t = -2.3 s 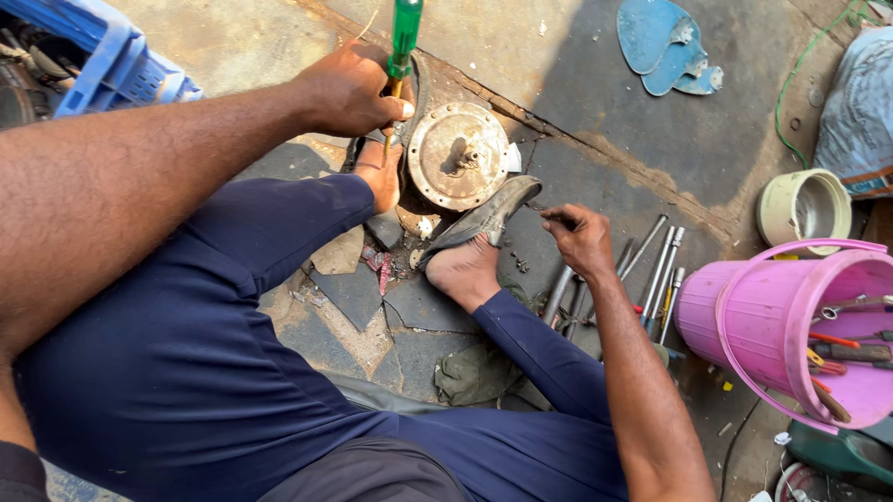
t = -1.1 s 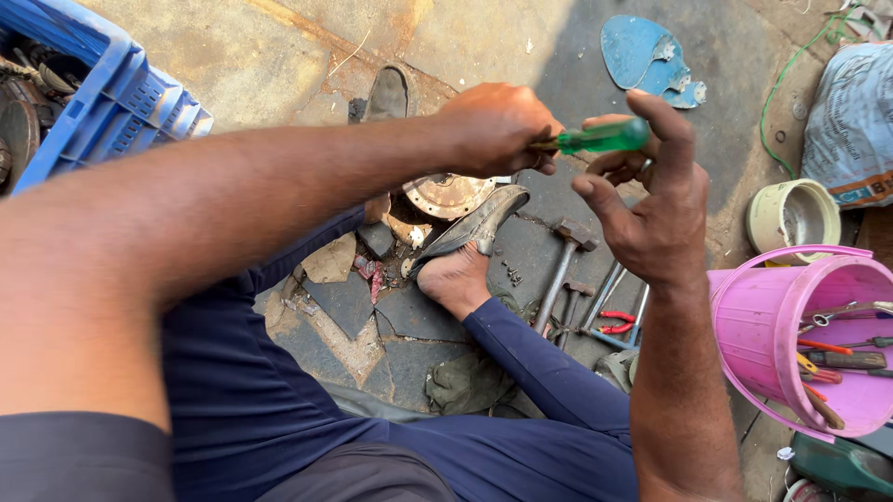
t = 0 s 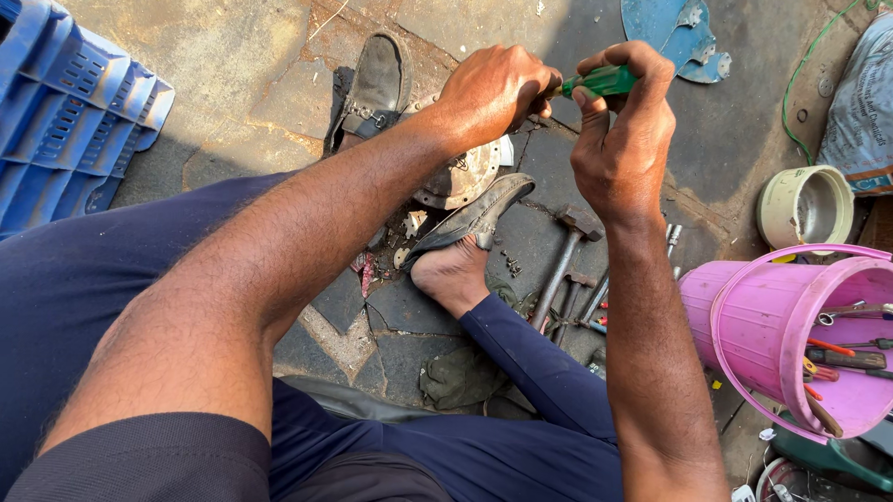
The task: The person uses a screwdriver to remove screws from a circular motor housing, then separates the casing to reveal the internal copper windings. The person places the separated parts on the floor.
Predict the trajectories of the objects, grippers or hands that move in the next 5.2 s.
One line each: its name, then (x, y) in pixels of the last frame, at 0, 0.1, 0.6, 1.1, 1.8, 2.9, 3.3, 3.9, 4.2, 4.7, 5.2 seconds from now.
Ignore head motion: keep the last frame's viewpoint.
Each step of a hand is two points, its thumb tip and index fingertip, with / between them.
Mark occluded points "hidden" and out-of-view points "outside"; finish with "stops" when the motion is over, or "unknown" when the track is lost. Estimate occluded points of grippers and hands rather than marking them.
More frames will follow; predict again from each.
green-handled screwdriver: (572, 88) (569, 89) (555, 79) (549, 85) (555, 67) (556, 65) (550, 61) (508, 48) (487, 38) (481, 14) (490, 54)
left hand: (539, 102)/(542, 101) (540, 100)/(544, 99) (519, 98)/(520, 100) (508, 99)/(522, 97) (530, 82)/(539, 83) (538, 82)/(537, 78) (539, 83)/(535, 64) (525, 63)/(501, 42) (522, 51)/(481, 29) (510, 9)/(482, 19) (486, 19)/(471, 32)
right hand: (582, 85)/(614, 66) (580, 85)/(613, 64) (552, 76)/(582, 47) (603, 37)/(583, 62) outside/(618, 51) unknown

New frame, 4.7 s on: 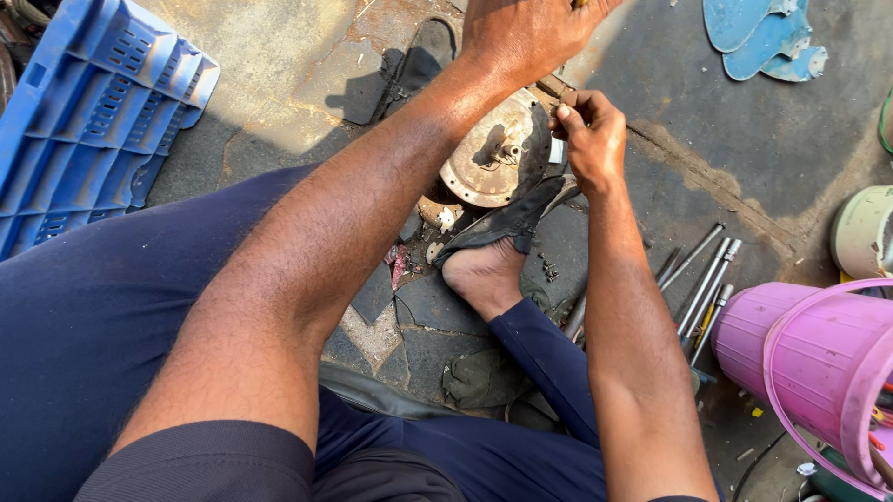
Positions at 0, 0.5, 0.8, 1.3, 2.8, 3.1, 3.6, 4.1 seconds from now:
green-handled screwdriver: (576, 4) (576, 49) (561, 24) (651, 54) (631, 70) (620, 75) (614, 92) (634, 72)
left hand: (612, 2)/(575, 9) (579, 9)/(558, 20) (578, 40)/(564, 36) (619, 92)/(616, 67) (578, 75)/(585, 85) (583, 87)/(580, 86) (563, 98)/(578, 97) (594, 80)/(599, 79)
right hand: (560, 108)/(560, 106) (582, 280)/(580, 275) (603, 284)/(600, 274) (741, 154)/(849, 107) (608, 73)/(653, 62) (609, 96)/(634, 72) (613, 108)/(628, 94) (688, 90)/(672, 61)

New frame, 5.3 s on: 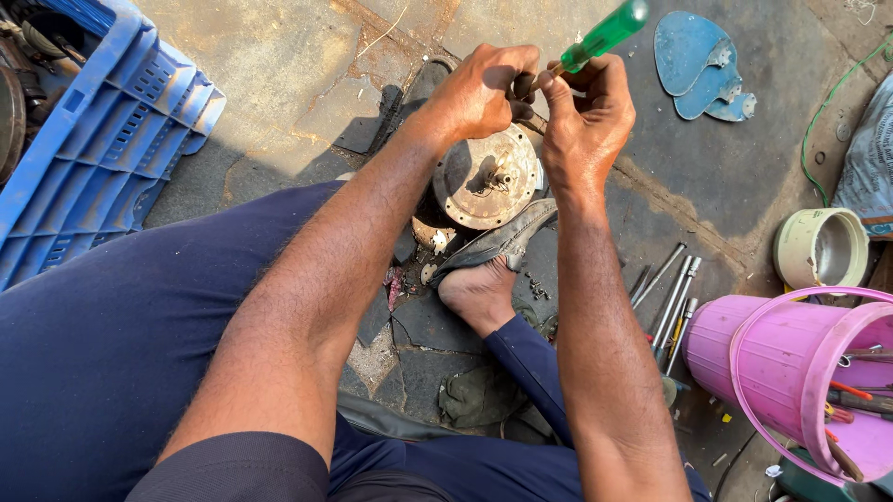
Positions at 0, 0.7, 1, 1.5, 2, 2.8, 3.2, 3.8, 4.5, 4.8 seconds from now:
green-handled screwdriver: (569, 63) (567, 65) (538, 48) (511, 20) outside (387, 5) stops
round metal motor housing: (486, 176) (486, 176) (486, 176) (483, 169) (489, 159) (501, 166) (500, 167) (494, 168) stops
left hand: (517, 93)/(519, 85) (505, 93)/(517, 64) (504, 86)/(511, 80) (493, 61)/(498, 58) outside (424, 24)/(426, 12) (498, 124)/(496, 125) (485, 136)/(486, 138) (484, 133)/(479, 135) (485, 127)/(480, 130)
right hand: (546, 71)/(563, 67) (552, 70)/(562, 37) (551, 79)/(553, 43) (488, 114)/(488, 102) (542, 105)/(543, 106) (519, 118)/(524, 122) (517, 118)/(524, 123) (508, 115)/(518, 121) stops

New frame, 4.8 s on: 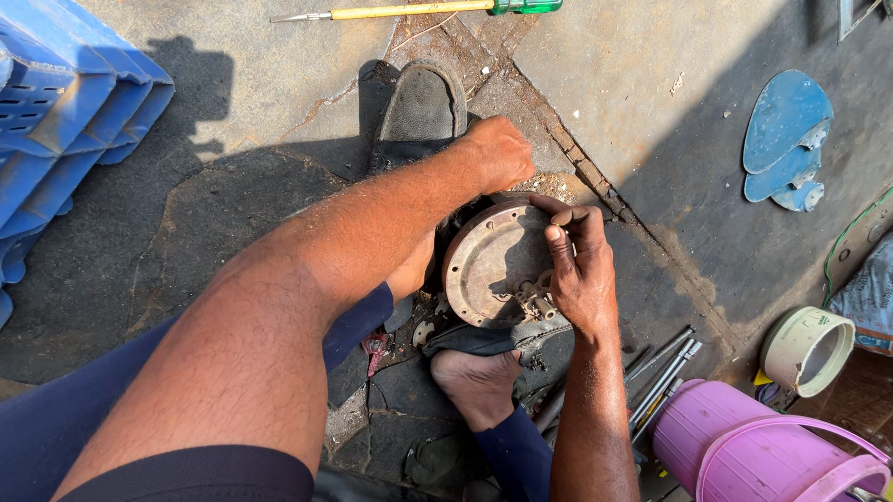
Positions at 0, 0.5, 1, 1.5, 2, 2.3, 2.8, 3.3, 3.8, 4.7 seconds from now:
left hand: (509, 174)/(501, 173) (506, 179)/(493, 179) (502, 186)/(496, 184) (519, 178)/(531, 170) (629, 354)/(652, 347) outside outside (470, 428)/(513, 366) (290, 238)/(307, 237) (337, 213)/(334, 211)
right hand: (550, 223)/(556, 229) (551, 227)/(556, 233) (553, 229)/(557, 234) (622, 278)/(627, 273) outside/(633, 501) outside outside outside (628, 415)/(651, 411) (516, 402)/(527, 389)

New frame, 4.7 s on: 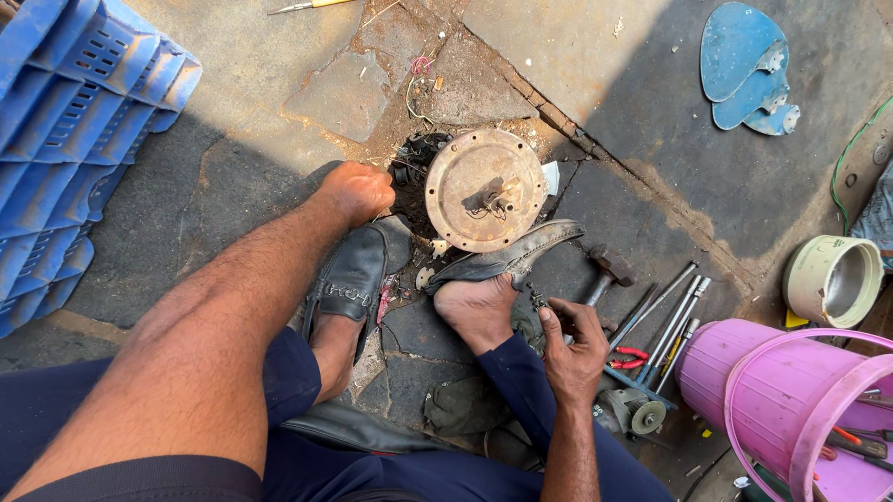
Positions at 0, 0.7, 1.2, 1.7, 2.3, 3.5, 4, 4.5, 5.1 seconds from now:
green-handled screwdriver: (328, 3) (328, 3) (328, 3) (328, 3) (328, 3) (328, 3) outside (395, 37) (389, 113)
small dark screw: hidden (517, 322) (567, 418) (583, 424) hidden hidden hidden hidden hidden
left hand: (375, 206)/(372, 206) (428, 256)/(439, 249) (551, 424)/(571, 405) (577, 410)/(574, 375) (613, 389)/(600, 343) (564, 172)/(563, 119) (349, 11)/outside unknown
right hand: (543, 311)/(552, 302) (516, 340)/(519, 323) (564, 427)/(572, 415) (586, 443)/(601, 433) (562, 321)/(562, 313) (559, 222)/(563, 211) (491, 256)/(510, 243) (491, 263)/(512, 248) (496, 263)/(514, 247)

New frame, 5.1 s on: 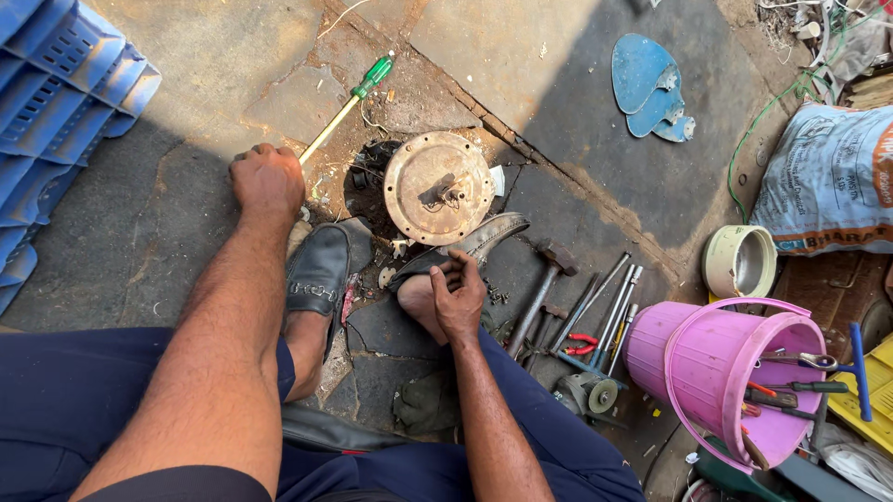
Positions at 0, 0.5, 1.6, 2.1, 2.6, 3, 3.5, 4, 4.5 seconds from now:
green-handled screwdriver: (324, 135) (485, 142) (508, 153) (494, 150) (490, 150) (491, 151) (489, 148) (485, 148) (460, 145)
left hand: (288, 168)/(271, 154) (413, 197)/(402, 201) (457, 163)/(467, 153) (451, 139)/(460, 154) (449, 150)/(468, 150) (455, 138)/(465, 152) (443, 146)/(465, 151) (447, 151)/(461, 154) (437, 149)/(451, 145)
right hand: (433, 266)/(449, 251) (489, 246)/(520, 221) (534, 146)/(577, 105) (507, 144)/(559, 122) (504, 139)/(554, 118) (505, 141)/(555, 121) (502, 139)/(552, 117) (491, 139)/(538, 109) (464, 133)/(478, 116)

